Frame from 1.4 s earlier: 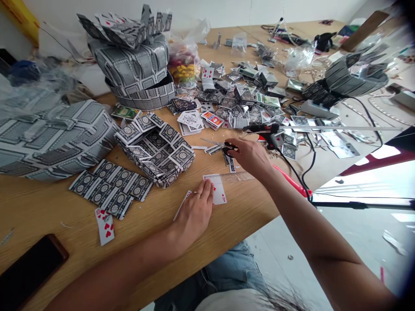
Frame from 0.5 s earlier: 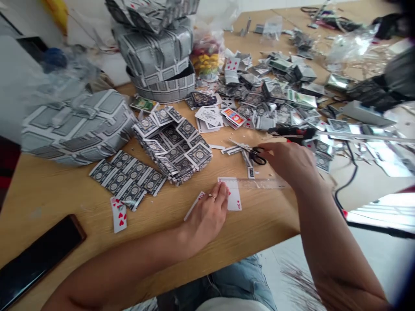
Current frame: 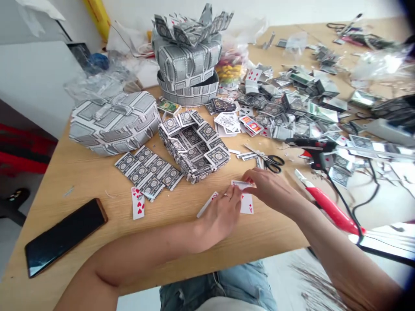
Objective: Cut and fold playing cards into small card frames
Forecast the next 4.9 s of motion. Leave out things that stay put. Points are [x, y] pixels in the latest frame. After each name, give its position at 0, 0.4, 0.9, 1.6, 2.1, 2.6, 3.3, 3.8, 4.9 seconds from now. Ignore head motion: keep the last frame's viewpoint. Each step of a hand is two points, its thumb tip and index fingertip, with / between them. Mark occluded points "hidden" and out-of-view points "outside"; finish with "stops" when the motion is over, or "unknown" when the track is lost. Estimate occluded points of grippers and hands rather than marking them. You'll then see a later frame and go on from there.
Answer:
clear plastic ruler: [253, 186] [248, 188] [253, 190] [291, 192] [290, 190] [267, 193] [279, 190] [270, 195] [265, 194]
trimmed ace of diamonds card: [244, 198] [243, 197] [244, 198] [245, 197] [245, 195] [258, 202] [260, 198] [256, 199] [256, 198]
left hand: [233, 206]/[239, 193] [233, 204]/[239, 192] [232, 204]/[241, 192] [234, 205]/[240, 193] [235, 209]/[248, 201] [252, 232]/[249, 211] [243, 219]/[252, 209] [247, 220]/[249, 210] [254, 222]/[256, 210]
right hand: [244, 186]/[243, 182] [243, 198]/[243, 184] [246, 191]/[242, 185] [252, 190]/[241, 184] [254, 191]/[243, 185] [280, 204]/[268, 196] [266, 215]/[255, 206] [269, 209]/[260, 199] [275, 201]/[266, 193]

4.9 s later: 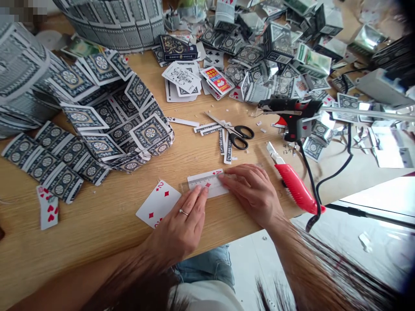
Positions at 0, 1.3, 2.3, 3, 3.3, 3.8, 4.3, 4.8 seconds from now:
clear plastic ruler: [219, 179] [209, 182] [228, 203] [228, 189] [228, 189] [228, 189] [228, 189] [242, 222]
trimmed ace of diamonds card: [208, 184] [207, 185] [218, 190] stops
left hand: [201, 215]/[207, 199] [200, 218]/[204, 200] [202, 205]/[219, 187] [208, 200]/[219, 184] [208, 200]/[219, 184] [207, 198]/[218, 184] [206, 199]/[217, 185] [204, 200]/[216, 185]
right hand: [232, 186]/[220, 177] [224, 200]/[217, 185] [233, 218]/[232, 202] [226, 204]/[222, 183] [226, 203]/[223, 181] [226, 202]/[222, 182] [227, 204]/[223, 182] [241, 137]/[236, 126]

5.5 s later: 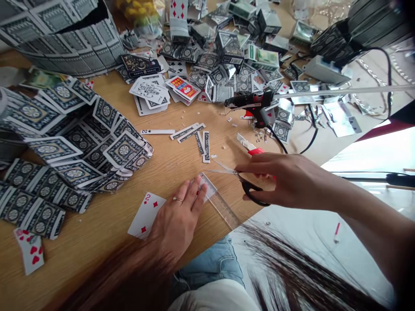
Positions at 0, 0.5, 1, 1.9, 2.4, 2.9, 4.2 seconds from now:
black-handled scissors: [241, 177] [240, 177] [236, 173] [235, 171] hidden hidden [244, 176]
right hand: [247, 190]/[236, 169] [246, 182]/[237, 171] [251, 175]/[248, 180] [250, 169]/[240, 173] unknown

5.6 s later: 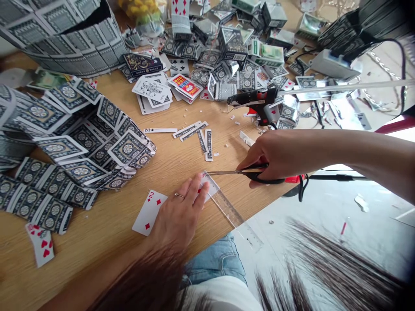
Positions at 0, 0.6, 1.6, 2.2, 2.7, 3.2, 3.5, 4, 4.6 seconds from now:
black-handled scissors: [245, 173] [242, 178] [243, 175] [240, 183] [239, 180] [241, 179] [242, 181] [240, 179] [247, 178]
right hand: [252, 181]/[242, 175] [256, 181]/[242, 178] [245, 188]/[238, 179] [254, 189]/[238, 180] [250, 188]/[239, 181] [246, 190]/[238, 181] [251, 189]/[239, 183] [247, 188]/[237, 181] [242, 194]/[235, 183]

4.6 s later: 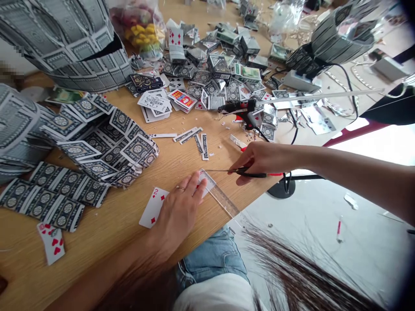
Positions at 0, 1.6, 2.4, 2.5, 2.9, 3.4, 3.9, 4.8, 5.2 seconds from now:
black-handled scissors: [239, 172] [207, 128] stops
clear plastic ruler: [226, 203] hidden [219, 203] [222, 204] [226, 205] [213, 186] [229, 204] [227, 200] [226, 199]
green pencil: hidden outside hidden hidden hidden [65, 209] [241, 160] [238, 170] [238, 170]
right hand: [235, 182]/[229, 176] [66, 246]/[30, 241] unknown

